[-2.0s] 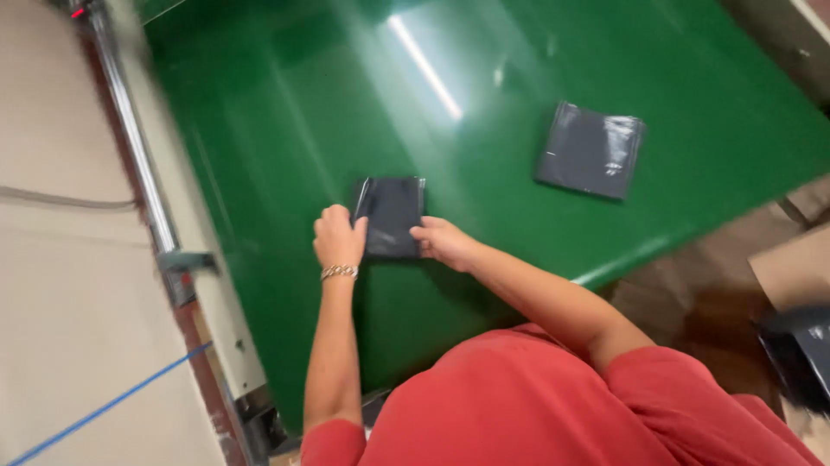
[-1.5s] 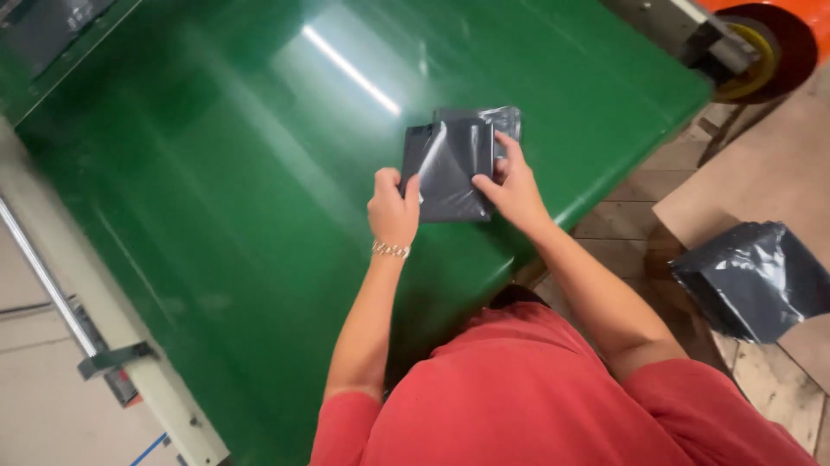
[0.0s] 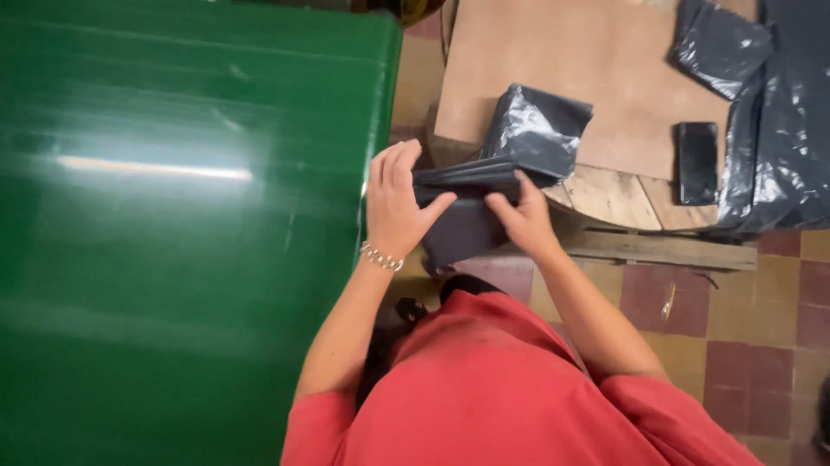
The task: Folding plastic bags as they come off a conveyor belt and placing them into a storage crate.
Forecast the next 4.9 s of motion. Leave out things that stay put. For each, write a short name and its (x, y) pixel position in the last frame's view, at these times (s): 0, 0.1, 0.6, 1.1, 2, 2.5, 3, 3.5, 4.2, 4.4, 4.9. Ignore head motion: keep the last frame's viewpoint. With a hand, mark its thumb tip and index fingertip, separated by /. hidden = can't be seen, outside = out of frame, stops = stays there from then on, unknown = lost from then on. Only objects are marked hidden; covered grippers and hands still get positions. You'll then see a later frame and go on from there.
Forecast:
black plastic bag: (464, 217) (508, 188) (546, 132) (545, 132) hidden hidden hidden hidden hidden hidden hidden
black plastic bag: (467, 173) (515, 144) hidden hidden hidden hidden hidden hidden hidden hidden hidden
left hand: (451, 193)/(418, 149) (473, 169)/(438, 144) (509, 135)/(498, 137) (530, 113)/(498, 99) (390, 330)/(374, 320) (330, 448)/(322, 435) (304, 447)/(300, 433) (289, 403)/(278, 396) (310, 352)/(300, 346) (307, 353)/(299, 345) (304, 348)/(296, 343)
right hand: (491, 195)/(496, 175) (536, 169)/(541, 159) (563, 128)/(573, 118) (570, 106)/(568, 109) (456, 198)/(460, 186) (307, 316)/(300, 302) (304, 289)/(302, 282) (304, 245)/(304, 234) stops

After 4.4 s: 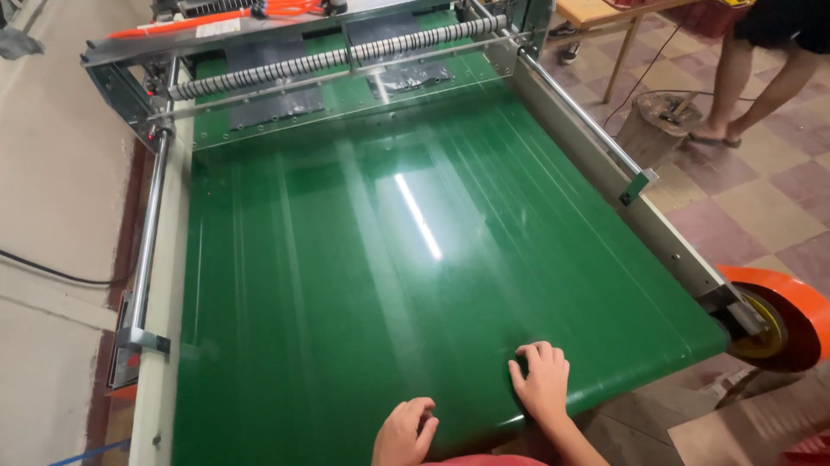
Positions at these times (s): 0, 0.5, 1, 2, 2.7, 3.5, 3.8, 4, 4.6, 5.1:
black plastic bag: hidden hidden hidden (462, 160) (516, 281) (514, 310) (494, 305) (493, 303) (480, 299) (514, 323)
left hand: (432, 419)/(433, 407) (438, 415)/(437, 404) (467, 366)/(465, 359) (520, 433)/(523, 385) (554, 419)/(540, 382) (485, 349)/(479, 342) (432, 271)/(423, 269) (430, 268)/(421, 268) (510, 298)/(504, 287) (421, 319)/(444, 317)
right hand: (512, 363)/(520, 356) (514, 361)/(521, 354) (547, 324)/(552, 310) (581, 296)/(603, 289) (607, 342)/(642, 346) (650, 278)/(597, 299) (547, 221)/(525, 250) (520, 247)/(533, 244) (512, 242)/(518, 238) (576, 315)/(574, 312)

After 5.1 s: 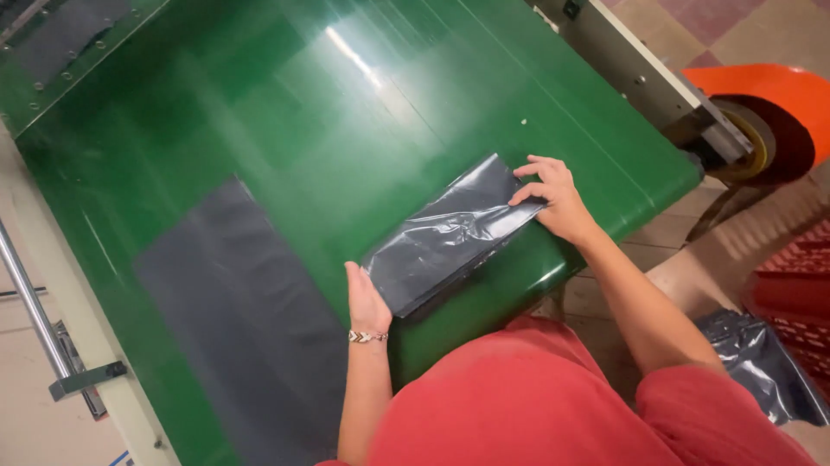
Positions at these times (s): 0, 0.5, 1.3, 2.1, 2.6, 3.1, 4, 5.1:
black plastic bag: (450, 236) (464, 224) (462, 241) (487, 224) stops
black plastic bag: (246, 330) (246, 330) (246, 330) (246, 330) (270, 323) (253, 297) (281, 251) (268, 284)
left hand: (350, 262)/(378, 246) (438, 245)/(416, 224) (454, 314)/(445, 315) (449, 235)/(428, 230) (321, 444)/(311, 431) (209, 435)/(205, 433) (140, 267)/(120, 268) (229, 303)/(189, 286)
right hand: (519, 203)/(513, 203) (445, 216)/(429, 205) (461, 311)/(441, 287) (541, 251)/(546, 241) (377, 422)/(342, 418) (334, 375)/(331, 367) (243, 200)/(240, 169) (217, 319)/(191, 291)

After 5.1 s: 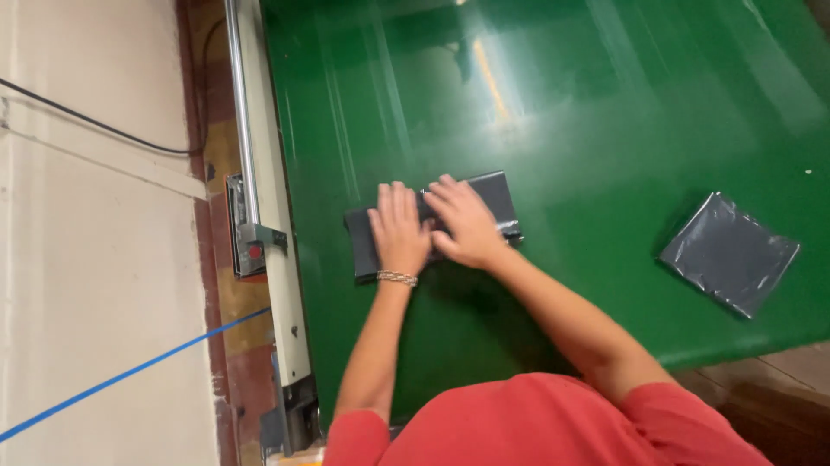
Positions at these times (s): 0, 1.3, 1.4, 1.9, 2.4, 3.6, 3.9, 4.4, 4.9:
black plastic bag: (729, 255) (729, 255) (729, 255) (729, 255) (729, 255) outside hidden hidden hidden
black plastic bag: (434, 227) (462, 244) (459, 243) (625, 244) (733, 246) outside outside outside hidden
left hand: (429, 226)/(410, 192) (430, 235)/(417, 248) (429, 231)/(419, 235) (608, 242)/(585, 234) (719, 220)/(696, 221) outside outside outside outside
right hand: (432, 234)/(425, 196) (479, 250)/(475, 254) (476, 248)/(473, 253) (641, 285)/(687, 246) (752, 276)/(786, 249) outside outside outside outside

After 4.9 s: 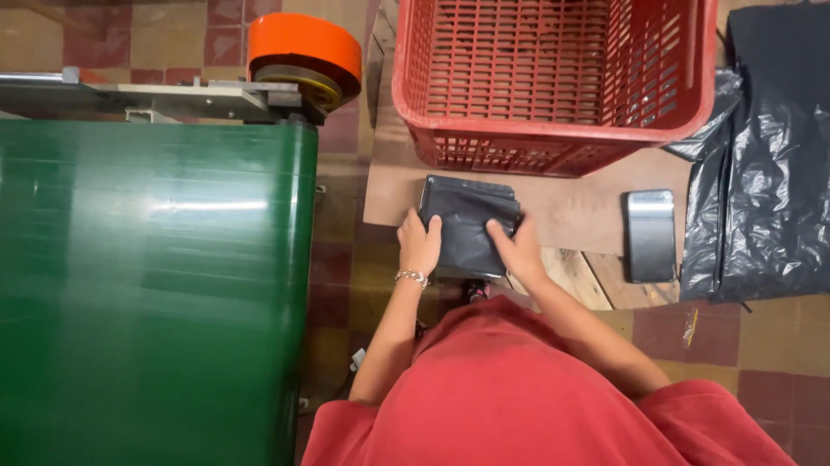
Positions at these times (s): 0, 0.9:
stack of folded black bags: (468, 227) (452, 269)
left hand: (438, 216)/(415, 210) (429, 246)/(394, 205)
right hand: (490, 222)/(513, 212) (478, 281)/(512, 197)

